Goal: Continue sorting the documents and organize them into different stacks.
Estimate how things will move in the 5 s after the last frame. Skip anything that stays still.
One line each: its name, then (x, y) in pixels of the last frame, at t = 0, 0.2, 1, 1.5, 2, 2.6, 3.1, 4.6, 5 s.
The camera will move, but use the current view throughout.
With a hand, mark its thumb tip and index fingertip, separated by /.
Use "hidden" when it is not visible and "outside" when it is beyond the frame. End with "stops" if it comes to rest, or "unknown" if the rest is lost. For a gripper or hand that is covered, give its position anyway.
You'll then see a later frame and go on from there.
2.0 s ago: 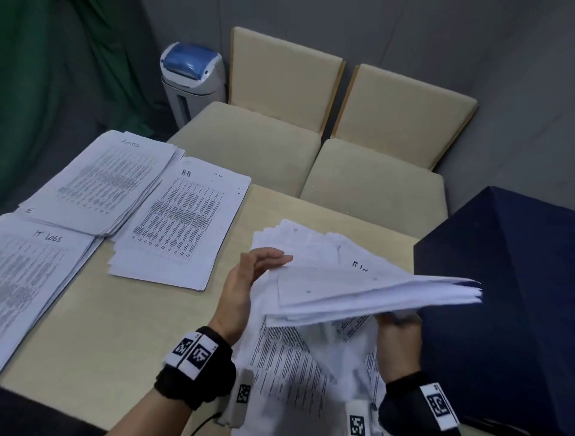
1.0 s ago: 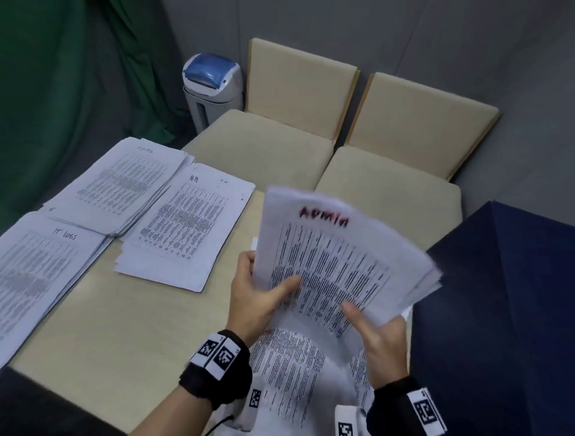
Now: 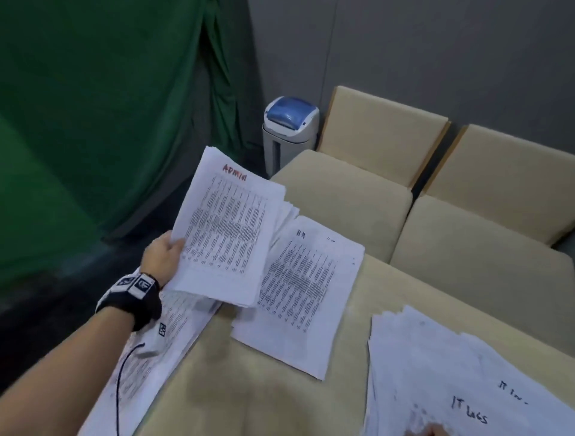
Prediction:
paper bundle with red ADMIN heading: (333, 303) (308, 286) (228, 233) stops
paper bundle headed IT LOGS: (458, 423) (458, 423) (458, 423) outside outside outside outside outside outside

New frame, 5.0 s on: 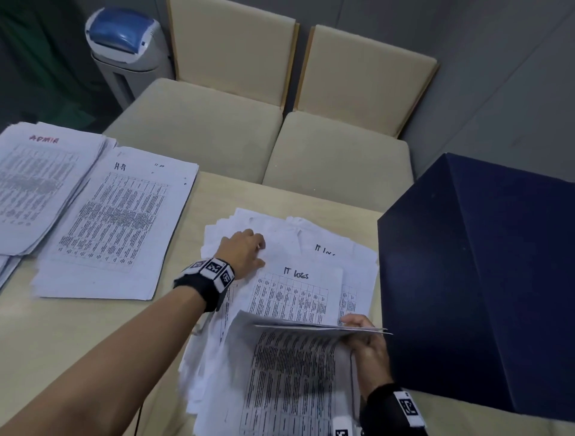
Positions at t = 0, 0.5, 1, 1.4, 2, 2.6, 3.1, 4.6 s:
paper bundle headed IT LOGS: (292, 369) (294, 357) (291, 363) (289, 360) (300, 366) (293, 351) (300, 345) (290, 350)
left hand: (264, 259)/(262, 242) (275, 254)/(248, 258) (228, 227)/(230, 261) (229, 263)/(265, 297) (264, 249)/(260, 247) (265, 258)/(242, 260) (238, 231)/(219, 253) (255, 249)/(234, 270)
right hand: (342, 339)/(342, 326) (341, 330)/(334, 324) (337, 337)/(343, 317) (319, 329)/(326, 324) (339, 348)/(340, 344) (333, 331)/(332, 302) (341, 329)/(342, 327) (330, 334)/(327, 308)

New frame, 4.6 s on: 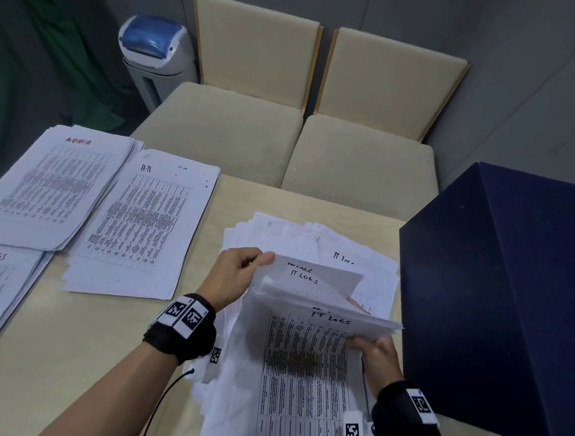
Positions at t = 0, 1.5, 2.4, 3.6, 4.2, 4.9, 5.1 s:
paper bundle headed IT LOGS: (305, 360) (304, 361) (301, 380) (287, 262) (57, 305) outside outside
left hand: (274, 255)/(252, 276) (263, 289)/(255, 285) (229, 261)/(231, 275) (226, 281)/(220, 273) outside outside outside
right hand: (346, 346)/(344, 318) (342, 342)/(346, 327) (337, 339)/(341, 359) (302, 297)/(310, 325) (249, 331)/(261, 319) (250, 331)/(257, 322) (270, 328)/(277, 326)

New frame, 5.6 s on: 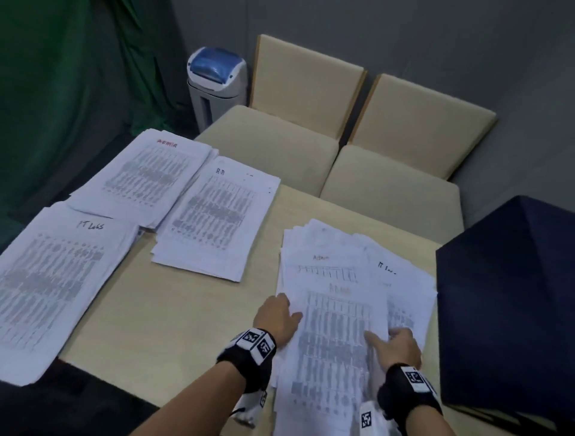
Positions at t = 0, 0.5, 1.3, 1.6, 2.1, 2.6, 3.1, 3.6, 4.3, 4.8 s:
paper bundle with pale ADMIN heading: (331, 351) (369, 334) (335, 325) (339, 341) (335, 343) (359, 332) (344, 333) (347, 338) (352, 338) (352, 339)
left hand: (299, 310)/(287, 306) (303, 304)/(281, 294) (296, 293)/(301, 300) (297, 289)/(276, 280) (290, 270)/(283, 277) (313, 268)/(289, 282) (316, 264)/(327, 293) (299, 241)/(297, 241) (305, 246)/(297, 243) (302, 252)/(294, 244)
right hand: (368, 333)/(389, 334) (420, 327)/(420, 326) (369, 308)/(380, 314) (378, 330)/(384, 310) (383, 334)/(380, 319) (400, 328)/(401, 321) (381, 323)/(380, 315) (387, 333)/(383, 318) (389, 319)/(394, 321) (388, 321)/(394, 326)

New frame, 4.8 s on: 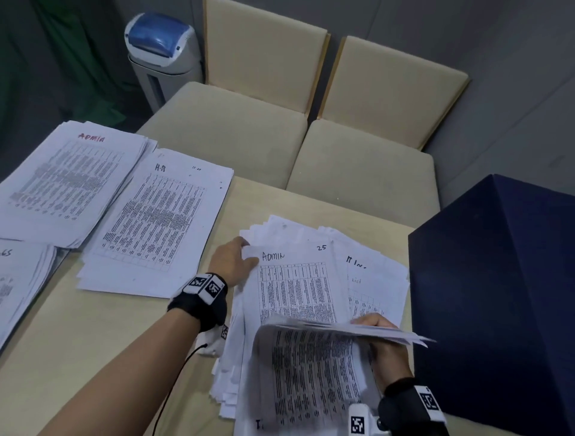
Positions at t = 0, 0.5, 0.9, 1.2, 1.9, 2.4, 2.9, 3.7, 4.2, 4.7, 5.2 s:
paper bundle with pale ADMIN heading: (310, 364) (314, 357) (311, 350) (320, 350) (313, 352) (319, 328) (329, 291) (259, 249) (73, 172) (86, 187) (64, 181)
left hand: (258, 257)/(249, 248) (295, 297)/(260, 291) (258, 292)/(246, 307) (289, 288)/(269, 305) (277, 280)/(285, 282) (297, 303)/(282, 278) (305, 286)/(296, 263) (162, 292)/(173, 294) outside outside (195, 252)/(193, 248)
right hand: (353, 332)/(360, 336) (359, 320)/(360, 331) (356, 321)/(351, 323) (358, 320)/(359, 310) (352, 322)/(355, 302) (365, 313)/(372, 291) (383, 316)/(377, 329) (284, 241)/(292, 229) (278, 299)/(287, 293) (244, 305)/(272, 301) (325, 323)/(340, 322)

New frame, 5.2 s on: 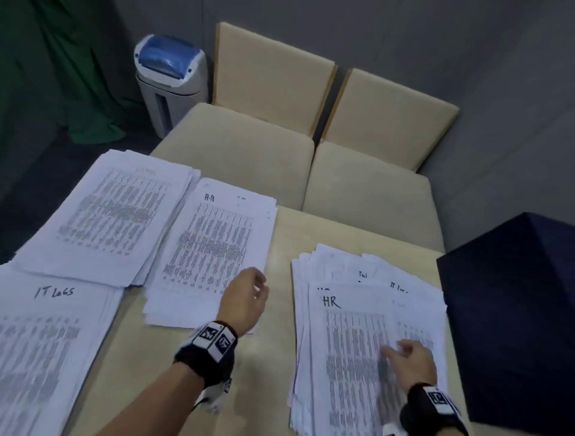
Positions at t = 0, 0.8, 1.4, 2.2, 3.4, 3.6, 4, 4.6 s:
paper bundle headed HR: (355, 369) (359, 378) (381, 378) (383, 384) (380, 382) (383, 387) (417, 418) (443, 321)
left hand: (266, 286)/(263, 282) (340, 331)/(332, 324) (332, 331)/(324, 332) (330, 324)/(328, 321) (332, 315)/(342, 317) (343, 321)/(357, 327) (355, 323)/(359, 330) (421, 313)/(410, 305)
right hand: (383, 349)/(396, 347) (396, 353)/(408, 354) (431, 374)/(433, 360) (428, 367)/(432, 368) (428, 374)/(428, 366) (421, 371)/(420, 351) (458, 385)/(456, 390) (501, 334)/(485, 307)

